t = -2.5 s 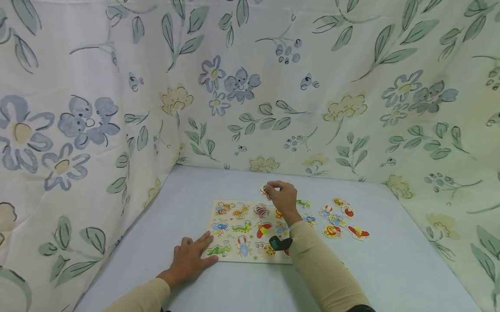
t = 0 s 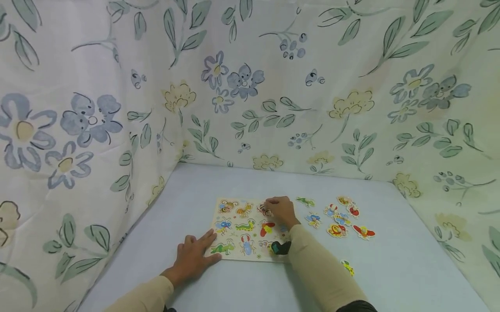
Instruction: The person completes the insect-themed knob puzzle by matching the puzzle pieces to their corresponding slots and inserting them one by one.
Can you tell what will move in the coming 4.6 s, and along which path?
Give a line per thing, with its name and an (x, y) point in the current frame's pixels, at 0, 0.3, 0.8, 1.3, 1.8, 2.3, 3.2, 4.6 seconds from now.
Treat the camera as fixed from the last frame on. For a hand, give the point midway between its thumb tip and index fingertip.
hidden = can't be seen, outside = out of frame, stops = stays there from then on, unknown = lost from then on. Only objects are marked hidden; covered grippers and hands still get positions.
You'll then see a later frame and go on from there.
right hand: (265, 203) (271, 199) (287, 191) (310, 184) (334, 184) (345, 197) (347, 215) (341, 227)

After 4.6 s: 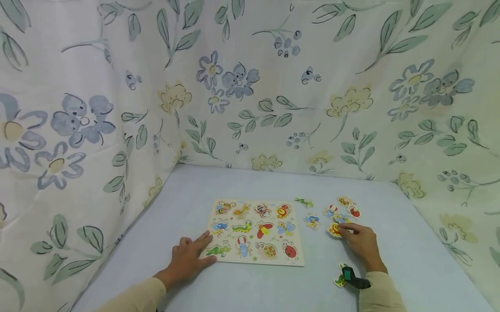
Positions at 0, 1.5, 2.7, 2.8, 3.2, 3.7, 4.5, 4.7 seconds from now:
yellow and red round bug puzzle piece: (336, 230) (305, 200) (282, 206) (282, 207) (281, 211) stops
right hand: (340, 229) (310, 198) (283, 203) stops

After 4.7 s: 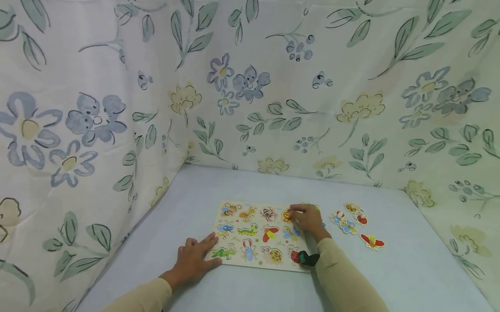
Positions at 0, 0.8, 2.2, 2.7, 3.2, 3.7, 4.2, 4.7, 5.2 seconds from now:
blue fly puzzle piece: (319, 227) (319, 227) (319, 227) (321, 225) (328, 219) (327, 213) (313, 207) (291, 205) (267, 208)
right hand: (290, 211) (315, 206) (319, 225) (323, 223) (329, 218) (327, 210) (317, 205) (294, 203) (268, 205)

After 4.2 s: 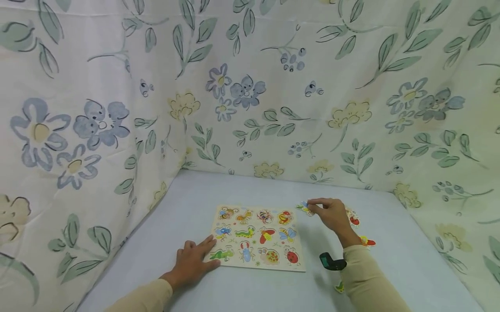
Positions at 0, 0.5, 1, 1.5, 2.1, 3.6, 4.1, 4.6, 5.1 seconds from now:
blue fly puzzle piece: (308, 208) (287, 206) (264, 209) (241, 215) (226, 223) (219, 231) (223, 231) stops
right hand: (312, 206) (289, 204) (265, 206) (242, 212) (226, 221) (218, 230) (228, 223) (244, 213) (268, 207)

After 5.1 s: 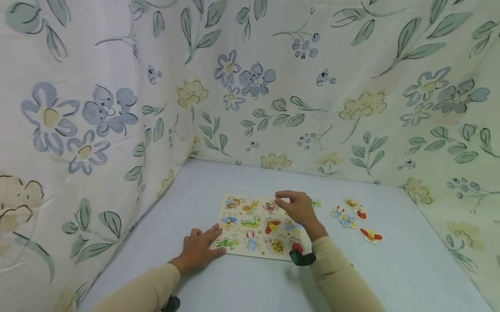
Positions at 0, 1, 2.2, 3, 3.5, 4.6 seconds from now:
green caterpillar puzzle piece: (354, 267) (354, 267) (353, 273) (350, 263) (332, 235) (280, 207)
right hand: (275, 199) (331, 224) (353, 267) (353, 260) (336, 233) (282, 205)

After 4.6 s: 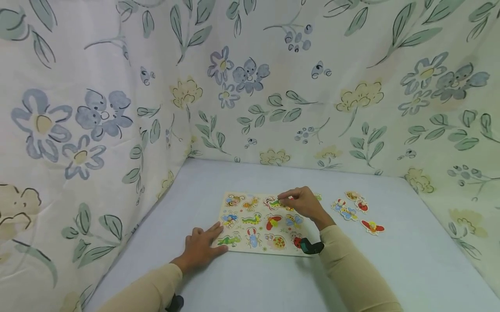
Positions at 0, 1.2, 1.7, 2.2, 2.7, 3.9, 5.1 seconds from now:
green caterpillar puzzle piece: (277, 204) (249, 218) stops
right hand: (280, 201) (248, 214) (249, 217) (250, 216) (264, 205) (322, 201) (370, 215)

